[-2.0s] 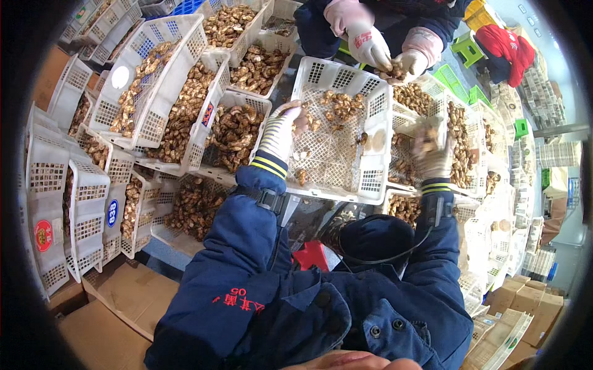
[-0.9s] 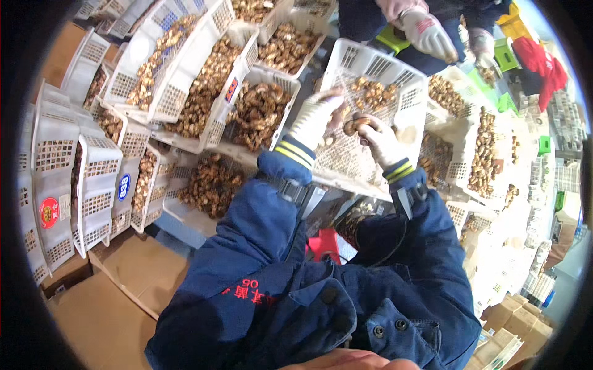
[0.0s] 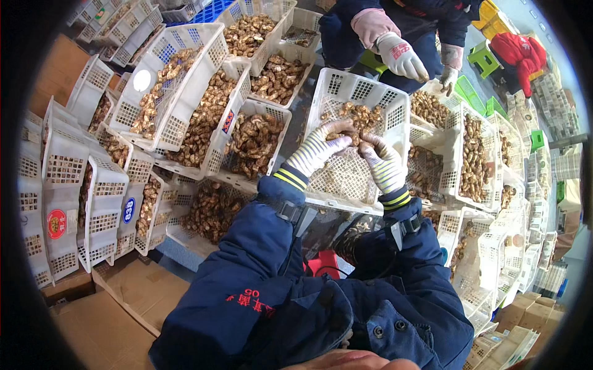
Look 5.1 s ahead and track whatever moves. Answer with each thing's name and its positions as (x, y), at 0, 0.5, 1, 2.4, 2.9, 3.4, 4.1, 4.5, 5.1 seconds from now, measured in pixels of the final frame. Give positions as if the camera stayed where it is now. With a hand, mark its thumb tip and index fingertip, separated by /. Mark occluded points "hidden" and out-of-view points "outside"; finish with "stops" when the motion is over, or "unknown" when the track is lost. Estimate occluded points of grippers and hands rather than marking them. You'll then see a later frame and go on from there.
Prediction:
handful of small mushrooms: hidden hidden hidden (332, 145) (325, 133) (326, 133) (326, 141) (290, 122) (298, 124)
left hand: (350, 132)/(354, 121) (351, 142)/(355, 132) (325, 122)/(330, 119) (334, 127)/(344, 130) (321, 113)/(333, 111) (321, 114)/(330, 109) (323, 123)/(328, 117) (282, 105)/(286, 100) (291, 106)/(296, 98)
right hand: (363, 145)/(362, 134) (358, 153)/(361, 138) (408, 133)/(403, 133) (354, 138)/(356, 120) (358, 141)/(359, 132) (358, 145)/(359, 139) (369, 129)/(356, 123) (368, 132)/(357, 125) (335, 144)/(334, 143)

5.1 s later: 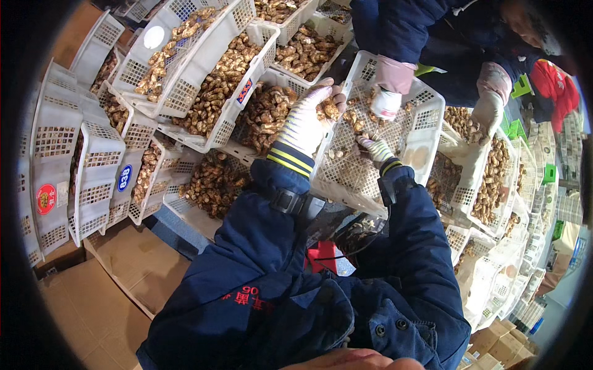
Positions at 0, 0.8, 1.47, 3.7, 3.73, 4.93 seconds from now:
handful of small mushrooms: (328, 109) (356, 120) hidden hidden hidden hidden
left hand: (324, 88)/(331, 80) (354, 89)/(364, 88) (342, 91)/(359, 98) (351, 123)/(367, 126) (351, 123)/(368, 126) (380, 146)/(395, 150)
right hand: (359, 135)/(358, 133) (351, 132)/(361, 110) (439, 236)/(454, 231) (403, 103)/(410, 106) (404, 104)/(410, 107) (449, 175)/(427, 149)

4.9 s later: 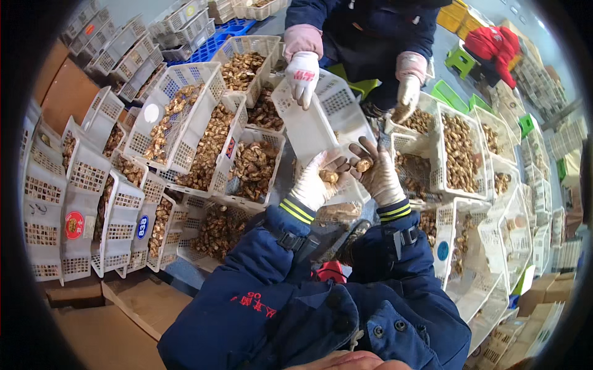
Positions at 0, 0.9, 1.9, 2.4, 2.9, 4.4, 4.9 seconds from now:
small tan mushroom: (329, 176) (360, 208) (344, 223) hidden hidden hidden hidden
stubby brown mushroom: (363, 166) (374, 211) (353, 216) (410, 188) hidden hidden hidden
left hand: (325, 150)/(337, 149) (364, 210)/(369, 201) (335, 187)/(357, 191) (334, 185)/(356, 190) (329, 177)/(345, 181) (364, 195)/(363, 184) (362, 192)/(364, 189)
right hand: (378, 146)/(359, 139) (374, 219)/(388, 187) (350, 233)/(358, 204) (417, 189)/(413, 177) (369, 185)/(367, 174) (366, 176)/(354, 173) (366, 175)/(354, 174)

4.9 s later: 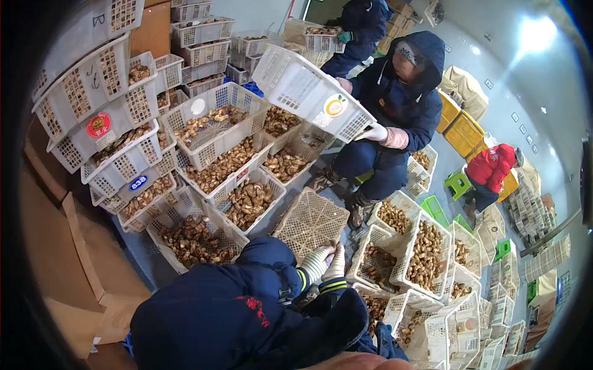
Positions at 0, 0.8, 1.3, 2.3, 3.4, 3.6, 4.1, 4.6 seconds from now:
left hand: (331, 250)/(334, 250) (333, 247)/(326, 251) (339, 255)/(332, 258) (310, 255)/(303, 260) (331, 270)/(323, 275) (340, 277)/(332, 281) (339, 291)/(330, 294) (330, 292)/(321, 295)
right hand: (339, 240)/(330, 237) (323, 245)/(311, 248) (325, 250)/(313, 255) (315, 243)/(315, 246) (321, 259)/(324, 258) (329, 264)/(333, 263) (336, 272)/(334, 272) (315, 271)/(328, 271)

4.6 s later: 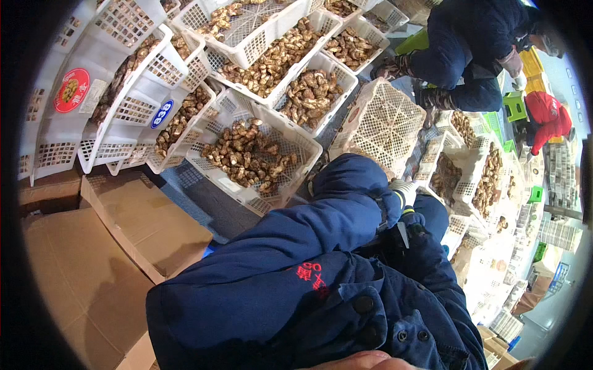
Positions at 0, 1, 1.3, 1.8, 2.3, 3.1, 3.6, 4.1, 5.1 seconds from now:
white plastic crate full of mushrooms: hidden (514, 108) (514, 108) (514, 108) (514, 108) (407, 124) stops
left hand: (409, 207)/(400, 210) (365, 194)/(358, 189) (381, 195)/(374, 186) (424, 121)/(415, 137) (400, 93)/(389, 110) (386, 90)/(377, 103) (396, 81)/(392, 96) (396, 72)/(398, 84) (419, 113)/(416, 131)
right hand: (397, 180)/(410, 183) (366, 172)/(354, 176) (382, 167)/(372, 174) (477, 195)/(474, 183) (465, 184)/(468, 180) (378, 162)/(378, 165) (382, 165)/(382, 158) (396, 118)/(407, 108) (431, 142)/(430, 134)

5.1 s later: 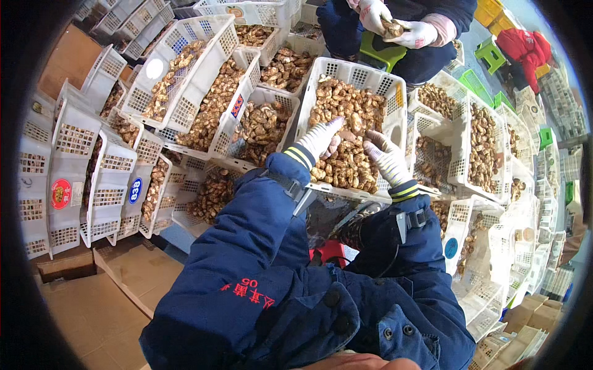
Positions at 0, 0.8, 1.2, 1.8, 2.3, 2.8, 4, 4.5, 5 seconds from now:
long-stemmed mushroom: hidden hidden hidden hidden (357, 142) (356, 134) (395, 143) hidden hidden
left hand: (341, 115)/(348, 135) (362, 143)/(364, 124) (314, 101)/(319, 96) (333, 119)/(338, 115) (350, 130)/(356, 133) (353, 137)/(353, 123) (342, 120)/(342, 113) (324, 108)/(327, 107) (333, 117)/(336, 115)
right hand: (368, 140)/(368, 130) (377, 130)/(368, 126) (444, 189)/(452, 179) (359, 164)/(364, 165) (374, 132)/(369, 123) (374, 133)/(368, 125) (406, 134)/(407, 122) (382, 149)/(384, 141) (368, 143)/(369, 131)

